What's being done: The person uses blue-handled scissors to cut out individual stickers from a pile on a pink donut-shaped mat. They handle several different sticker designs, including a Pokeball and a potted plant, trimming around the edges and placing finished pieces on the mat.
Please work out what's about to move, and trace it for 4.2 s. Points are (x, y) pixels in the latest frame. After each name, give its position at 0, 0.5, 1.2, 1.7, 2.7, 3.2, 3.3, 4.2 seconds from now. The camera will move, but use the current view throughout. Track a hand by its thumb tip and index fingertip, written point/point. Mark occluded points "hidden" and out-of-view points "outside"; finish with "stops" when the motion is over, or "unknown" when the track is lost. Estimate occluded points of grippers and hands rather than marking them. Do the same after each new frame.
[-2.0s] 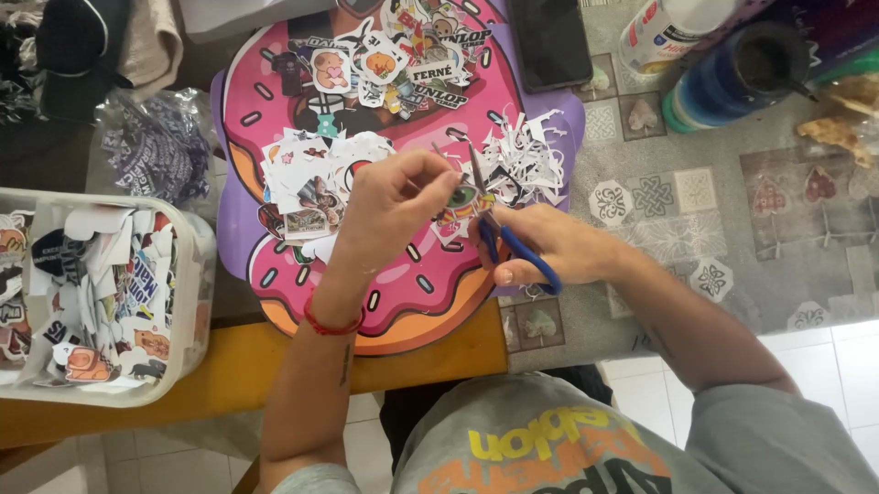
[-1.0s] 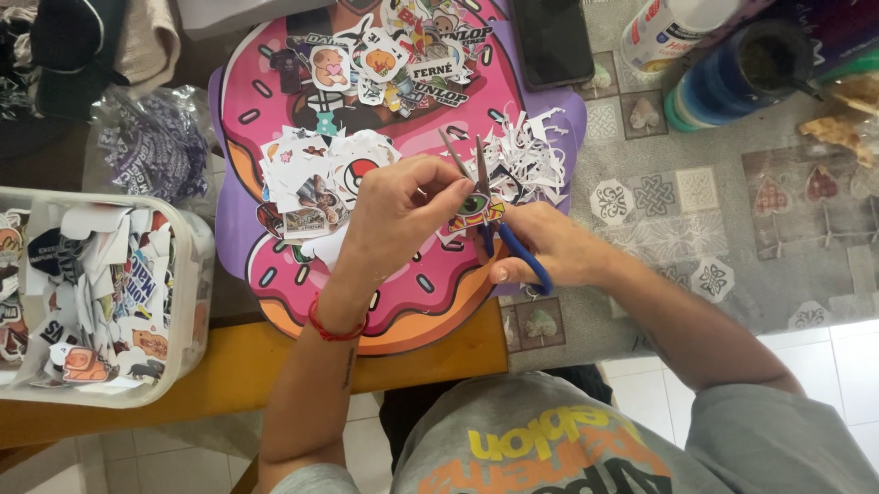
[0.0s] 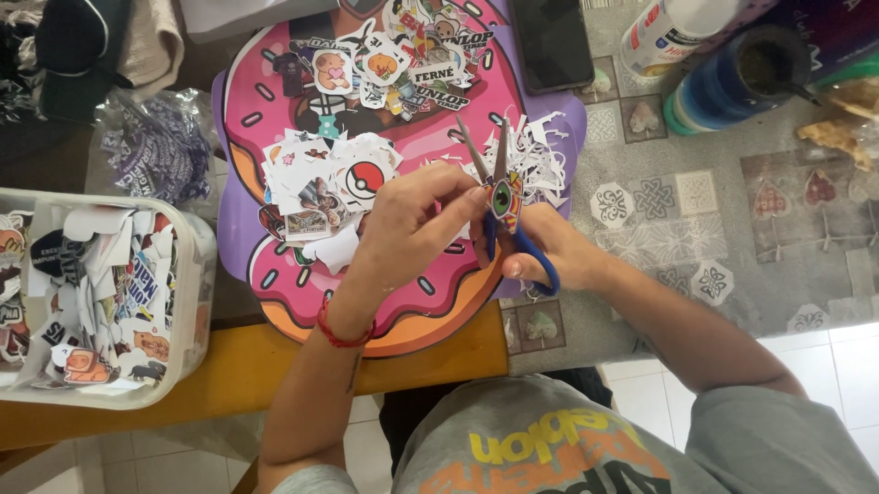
colorful sticker with green eye: (503, 200) (503, 198) (504, 194) (483, 198) (500, 197) (471, 195) stops
left hand: (481, 189)/(484, 207) (482, 189)/(482, 210) (483, 191)/(482, 205) (467, 177)/(473, 180) (481, 186)/(482, 189) (462, 172)/(467, 173) stops

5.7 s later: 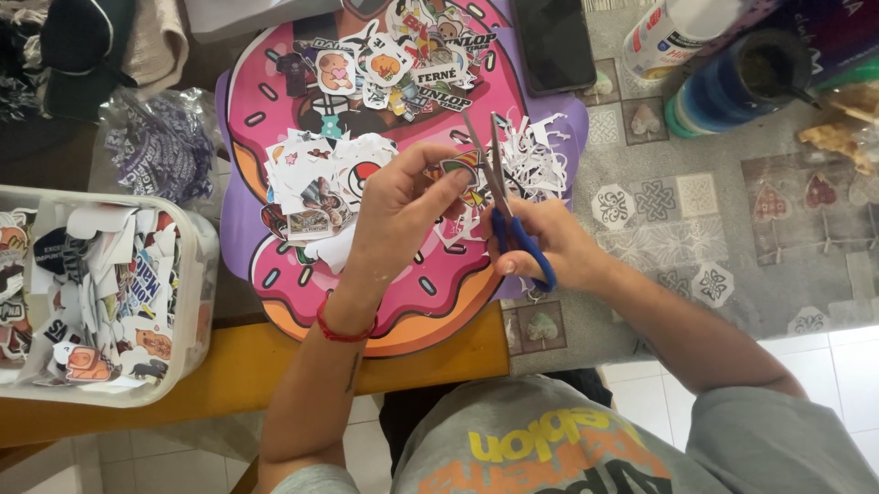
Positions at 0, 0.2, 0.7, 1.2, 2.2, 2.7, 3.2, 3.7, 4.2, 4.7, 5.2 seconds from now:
blue-handled scissors: (503, 206) (517, 195) (560, 164) (497, 216) (497, 219) (496, 219) (494, 218) (501, 212) (505, 209) stops
colorful sticker with green eye: (460, 174) (465, 187) (501, 204) (460, 152) (473, 160) (471, 160) (470, 160) (473, 178) (477, 183) (484, 189) (482, 189)
left hand: (463, 181)/(465, 165) (474, 192)/(479, 173) (509, 219)/(516, 215) (458, 169)/(459, 183) (475, 177)/(466, 185) (473, 176)/(465, 187) (472, 176)/(466, 187) (489, 188)/(487, 197) (496, 195)/(498, 201) (498, 195)/(490, 236) (498, 197)/(489, 245)
right hand: (493, 269)/(486, 242) (491, 248)/(485, 221) (516, 201)/(517, 201) (478, 274)/(465, 233) (478, 281)/(471, 235) (483, 281)/(481, 244) (483, 281)/(480, 245) (492, 280)/(485, 240) (499, 279)/(494, 251) (499, 279)/(496, 249) (493, 286)/(489, 247)

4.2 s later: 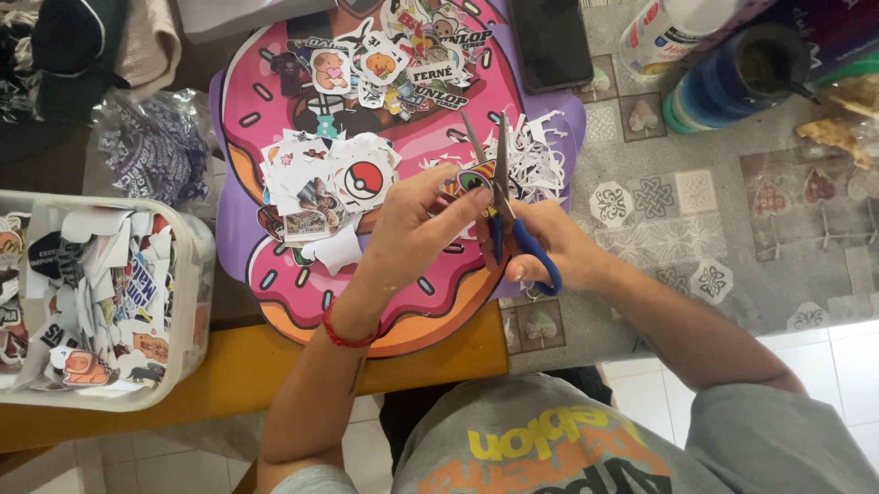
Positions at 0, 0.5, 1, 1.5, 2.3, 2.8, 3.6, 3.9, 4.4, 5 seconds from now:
colorful sticker with green eye: (472, 182) (479, 189) (477, 189) (475, 189) (476, 187) (475, 190) (460, 175) stops
left hand: (491, 195)/(493, 201) (494, 194)/(486, 236) (493, 197)/(485, 245) (493, 198)/(489, 242) (493, 196)/(488, 231) (492, 194)/(488, 219) (464, 181)/(471, 196) (454, 181)/(460, 198) (463, 179)/(456, 206) (465, 176)/(454, 210)

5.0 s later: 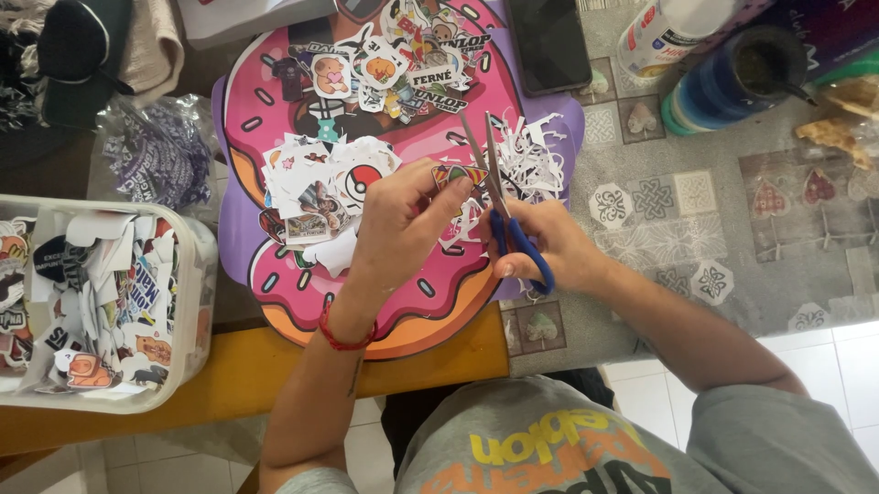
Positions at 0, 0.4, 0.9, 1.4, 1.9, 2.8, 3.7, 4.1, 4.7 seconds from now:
blue-handled scissors: (499, 207) (496, 210) (496, 213) (496, 215) (515, 187) (511, 202) (495, 221) stops
colorful sticker with green eye: (457, 177) (452, 172) (448, 169) (452, 170) (368, 123) (407, 79) stops
Pokeball sticker: (364, 184) (364, 184) (364, 184) (364, 184) (364, 184) (368, 183) (438, 195) (440, 198) (447, 191)
left hand: (464, 179)/(454, 212) (453, 177)/(444, 205) (450, 174)/(448, 198) (458, 175)/(457, 190) (374, 138)/(386, 146) (371, 199)/(338, 175) (430, 184)/(436, 179) (438, 188)/(442, 186) (446, 181)/(449, 182)
right hand: (489, 271)/(480, 242) (489, 276)/(482, 246) (488, 279)/(480, 251) (488, 281)/(476, 247) (496, 233)/(497, 225) (493, 247)/(488, 236) (485, 267)/(497, 253) (484, 270)/(495, 259) (477, 271)/(493, 258)

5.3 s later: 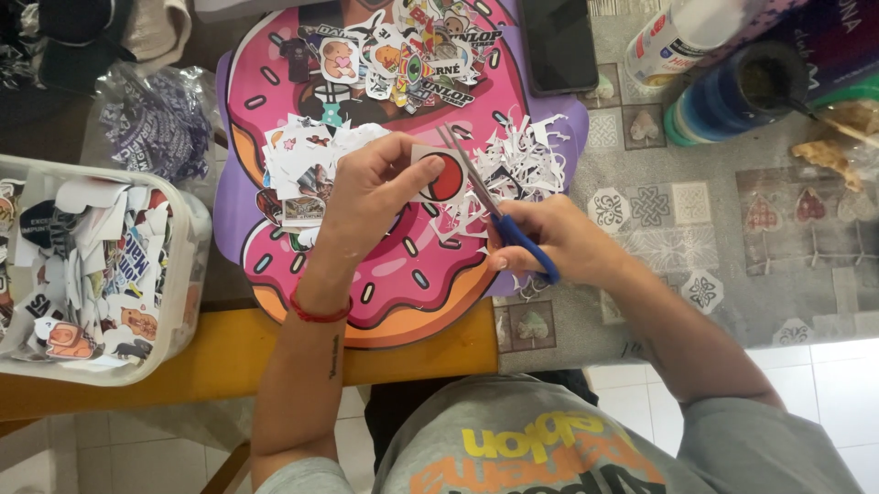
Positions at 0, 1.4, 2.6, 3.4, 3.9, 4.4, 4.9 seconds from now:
blue-handled scissors: (494, 213) (508, 215) (509, 223) (519, 209) (522, 208) (528, 209) (518, 216)
Pokeball sticker: (439, 176) (454, 188) (455, 209) (452, 179) (446, 174) (445, 174) (461, 200)
left hand: (433, 167)/(431, 170) (451, 174)/(453, 188) (458, 201)/(454, 210) (449, 185)/(450, 180) (441, 177)/(441, 176) (439, 172)/(443, 171) (456, 189)/(457, 199)
right hand: (484, 266)/(496, 254) (500, 266)/(514, 257) (509, 273)/(519, 256) (515, 261)/(529, 246) (518, 260)/(537, 247) (524, 262)/(544, 254) (514, 269)/(529, 249)

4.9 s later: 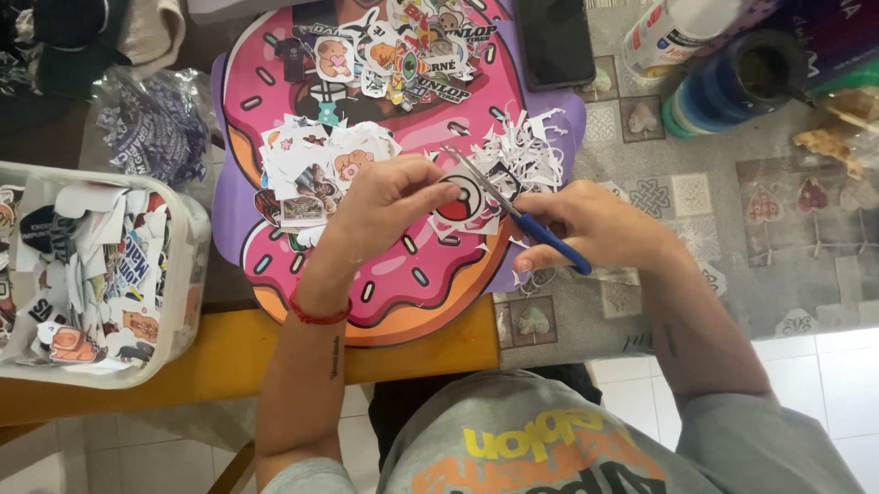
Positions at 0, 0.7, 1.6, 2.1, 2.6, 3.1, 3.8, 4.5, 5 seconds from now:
Pokeball sticker: (457, 198) (450, 194) (453, 181) (454, 178) (449, 175) (441, 174) (458, 209) (452, 181) (454, 182)
left hand: (452, 186)/(453, 196) (451, 186)/(452, 188) (445, 179)/(449, 179) (449, 176)/(451, 176) (446, 173)/(446, 175) (434, 157)/(442, 166) (464, 199)/(454, 204) (444, 188)/(446, 186) (447, 191)/(450, 189)
right hand: (512, 266)/(527, 245) (515, 266)/(531, 249) (499, 259)/(514, 239) (491, 257)/(503, 241) (498, 252)/(514, 243) (512, 253)/(531, 245) (511, 272)/(519, 249) (512, 258)/(520, 240) (510, 256)/(523, 242)

